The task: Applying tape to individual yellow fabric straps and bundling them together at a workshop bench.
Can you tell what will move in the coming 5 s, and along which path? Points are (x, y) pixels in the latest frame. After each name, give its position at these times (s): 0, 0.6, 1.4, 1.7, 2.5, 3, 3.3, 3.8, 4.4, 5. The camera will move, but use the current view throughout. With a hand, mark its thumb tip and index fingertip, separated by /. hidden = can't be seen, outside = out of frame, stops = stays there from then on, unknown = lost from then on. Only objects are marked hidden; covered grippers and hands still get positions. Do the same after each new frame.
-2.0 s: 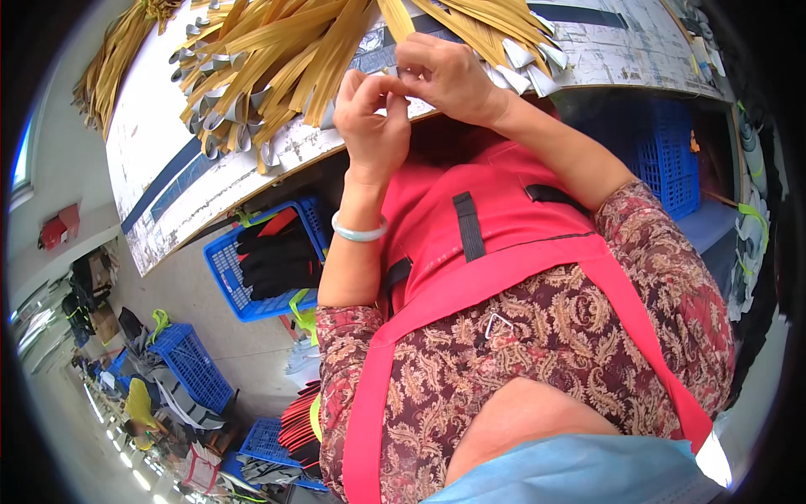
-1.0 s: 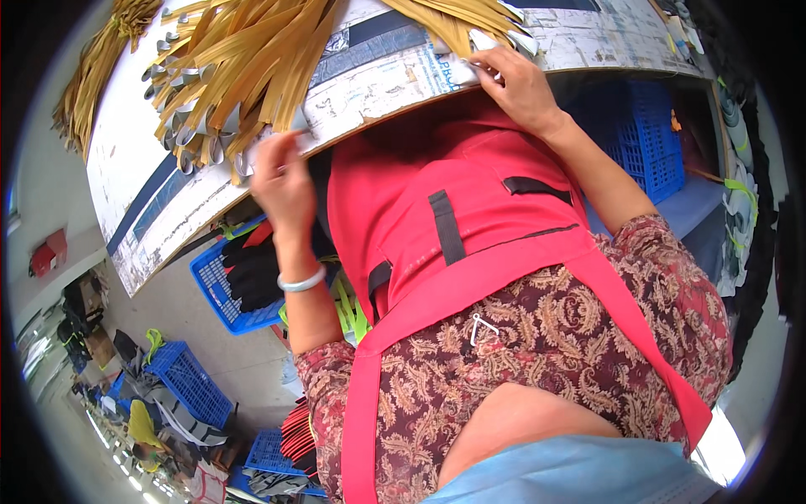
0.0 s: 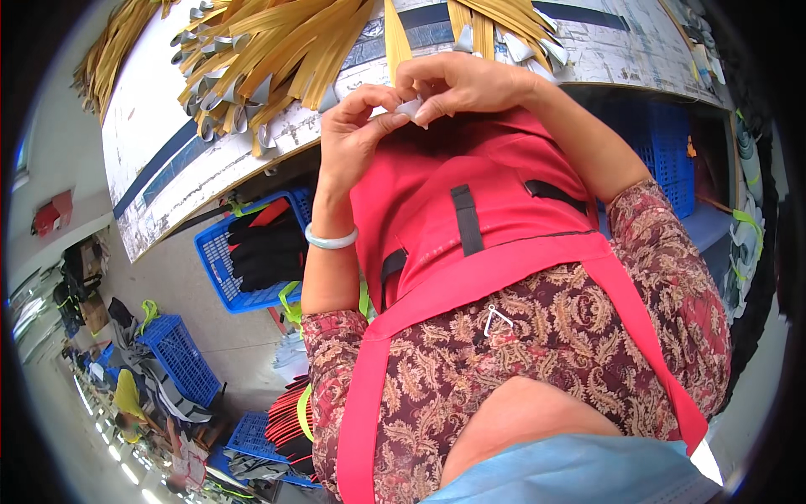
yellow fabric strap with grey tip: (397, 40) (420, 15) hidden hidden hidden hidden hidden hidden hidden hidden
yellow fabric strap with grey tip: (458, 15) (458, 15) (458, 15) (458, 10) (423, 3) (409, 7) (407, 16) (402, 28) hidden hidden
yellow fabric strap with grey tip: hidden hidden hidden hidden hidden hidden hidden hidden (479, 40) (430, 32)
left hand: (400, 117)/(394, 104) (385, 85)/(386, 80) (236, 139)/(233, 131) (409, 117)/(413, 110) (417, 70)/(413, 54) (402, 71)/(392, 62) (400, 72)/(390, 74) (392, 80)/(392, 80) (394, 105)/(401, 87) (426, 101)/(422, 87)
right hand: (419, 122)/(411, 108) (393, 61)/(392, 53) (474, 57)/(472, 49) (459, 50)/(463, 43) (422, 53)/(426, 56) (411, 61)/(411, 61) (406, 75)/(412, 72) (412, 52)/(412, 58) (486, 98)/(494, 89) (448, 85)/(439, 85)

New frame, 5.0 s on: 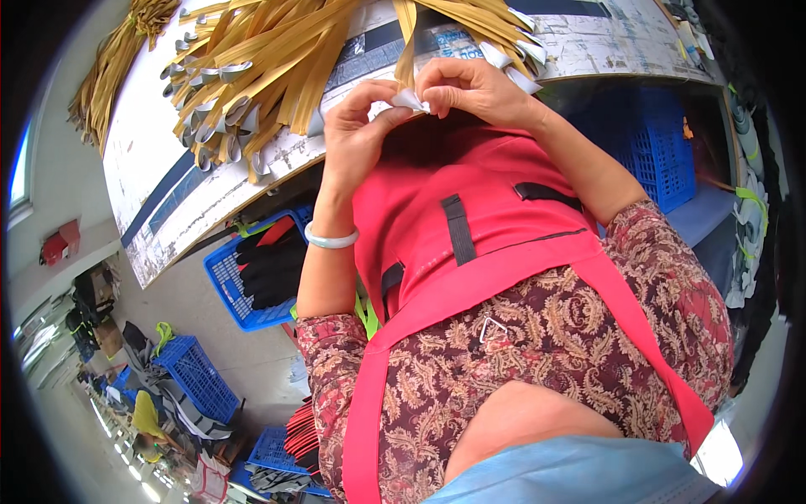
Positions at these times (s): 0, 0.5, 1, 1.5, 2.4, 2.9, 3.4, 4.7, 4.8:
yellow fabric strap with grey tip: (405, 44) (390, 23) (388, 30) (378, 50) hidden hidden hidden hidden hidden
bunch of yellow fabric straps: (489, 20) (489, 20) (489, 20) (489, 20) (425, 38) (414, 45) stops
yellow fabric strap with grey tip: hidden hidden hidden hidden hidden (397, 54) (352, 45) (343, 22) (341, 23)
left hand: (408, 115)/(403, 101) (384, 105)/(381, 94) (392, 101)/(381, 103) (375, 102)/(374, 97) (375, 140)/(377, 137) (426, 116)/(420, 92) (404, 117)/(404, 101) (382, 130)/(380, 119) (372, 128)/(369, 118)
right hand: (428, 96)/(420, 97) (401, 96)/(396, 88) (390, 98)/(403, 93) (392, 76)/(392, 85) (451, 97)/(454, 67) (437, 103)/(436, 92) (417, 125)/(418, 105) (392, 124)/(389, 115) (384, 123)/(380, 115)

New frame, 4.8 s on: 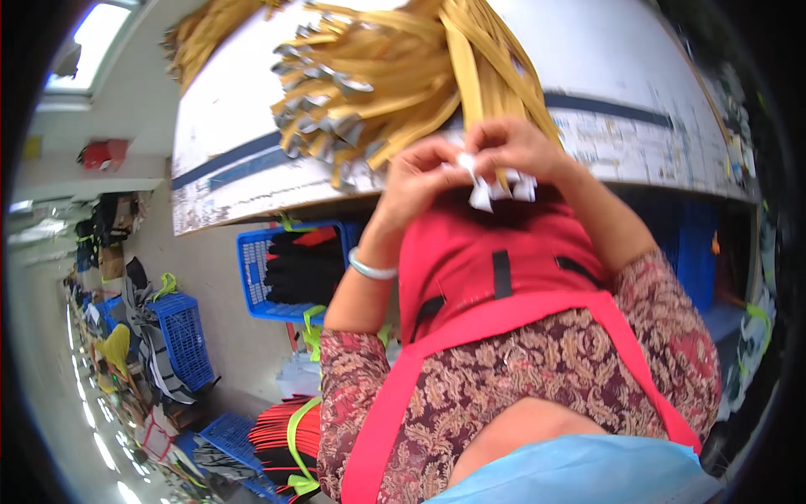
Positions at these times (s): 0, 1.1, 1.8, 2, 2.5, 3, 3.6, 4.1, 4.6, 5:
yellow fabric strap with grey tip: (467, 81) (334, 95) hidden hidden hidden hidden hidden hidden hidden hidden
yellow fabric strap with grey tip: hidden (537, 111) (532, 112) (539, 126) (534, 120) (478, 109) (478, 100) (466, 107) (442, 106) hidden
left hand: (463, 172)/(464, 163) (277, 156)/(279, 154) (516, 186)/(522, 179) (517, 197)/(522, 189) (511, 185)/(514, 172) (484, 167)/(480, 159) (478, 155)/(472, 151) (466, 148)/(462, 150) (410, 142)/(419, 143) (436, 172)/(439, 167)
right hand: (474, 171)/(472, 163) (537, 139)/(538, 150) (538, 153)/(539, 144) (555, 153)/(557, 143) (520, 159)/(518, 158) (494, 157)/(489, 152) (482, 148)/(489, 145) (487, 128)/(480, 141) (511, 129)/(509, 145) (505, 177)/(509, 166)

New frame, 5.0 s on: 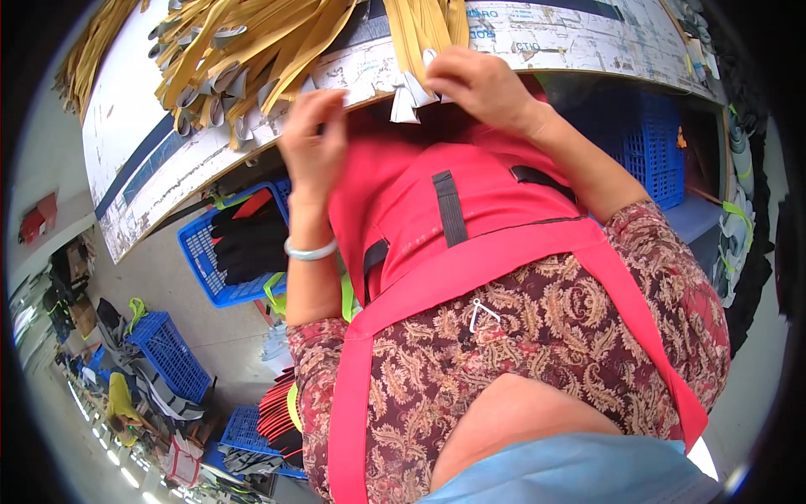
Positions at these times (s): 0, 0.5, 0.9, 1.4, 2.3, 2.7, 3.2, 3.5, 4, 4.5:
yellow fabric strap with grey tip: hidden (405, 31) (396, 11) (357, 20) (371, 15) (333, 20) (329, 25) (327, 27) (339, 18) hidden
left hand: (342, 103)/(344, 95) (408, 84)/(414, 64) (412, 75)/(411, 51) (398, 79)/(397, 65) (367, 73)/(365, 65) (370, 72)/(373, 71) (367, 72)/(361, 62) (369, 63)/(352, 38) (306, 57)/(309, 57) (396, 91)/(401, 77)
right hand: (430, 88)/(433, 74) (426, 89)/(430, 78) (428, 65)/(426, 54) (418, 67)/(418, 63) (390, 79)/(385, 69) (382, 63)/(392, 54) (383, 69)/(385, 64) (385, 52)/(377, 48) (407, 27)/(407, 38) (437, 74)/(432, 63)

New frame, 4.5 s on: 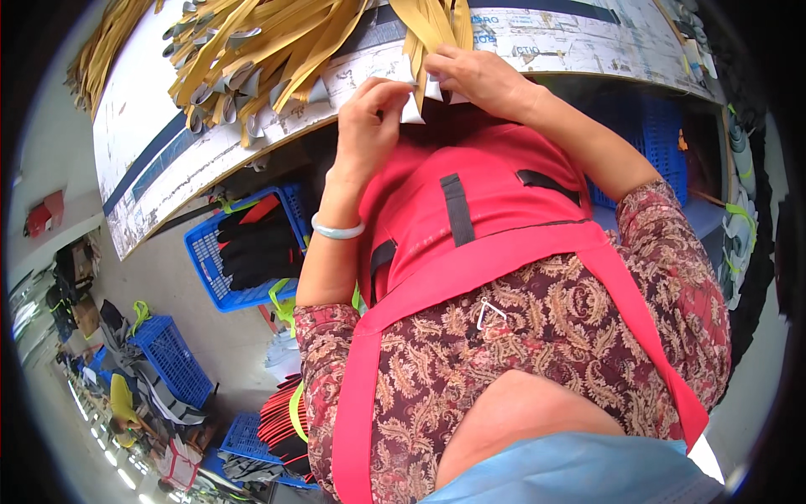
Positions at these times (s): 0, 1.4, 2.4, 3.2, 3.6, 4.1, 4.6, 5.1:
yellow fabric strap with grey tip: (431, 31) (383, 17) (394, 9) (376, 31) hidden hidden hidden hidden
yellow fabric strap with grey tip: hidden hidden hidden hidden (444, 38) (448, 36) (408, 21) (343, 24)
left hand: (405, 100)/(410, 86) (393, 76)/(389, 67) (372, 62)/(367, 63) (390, 74)/(375, 77) (297, 108)/(295, 102) (426, 110)/(429, 105) (424, 90)/(417, 72) (382, 74)/(379, 66)
right hand: (444, 83)/(439, 73) (408, 77)/(409, 69) (371, 57)/(381, 42) (401, 57)/(403, 64) (463, 96)/(453, 77) (476, 90)/(476, 82) (433, 74)/(433, 70) (398, 67)/(400, 62)

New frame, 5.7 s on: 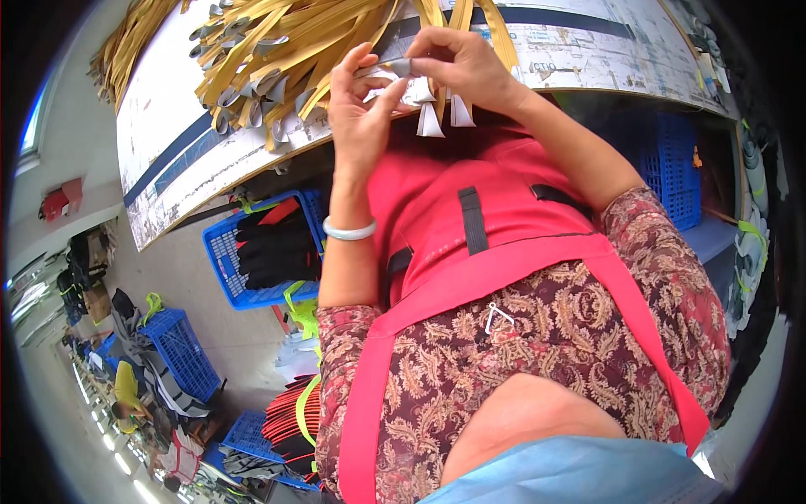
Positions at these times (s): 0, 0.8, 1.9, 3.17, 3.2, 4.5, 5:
yellow fabric strap with grey tip: hidden (452, 63) (419, 25) hidden hidden hidden hidden
yellow fabric strap with grey tip: hidden hidden hidden (424, 50) (422, 46) (376, 5) (383, 4)
left hand: (399, 84)/(389, 75) (272, 118)/(264, 112) (424, 83)/(419, 78) (408, 120)/(409, 106) (411, 119)/(410, 104) (365, 71)/(360, 68) (388, 79)/(377, 80)
right hand: (412, 63)/(411, 63) (483, 85)/(492, 92) (439, 78)/(432, 66) (422, 112)/(422, 111) (423, 112)/(423, 109) (381, 56)/(387, 51) (401, 44)/(403, 47)

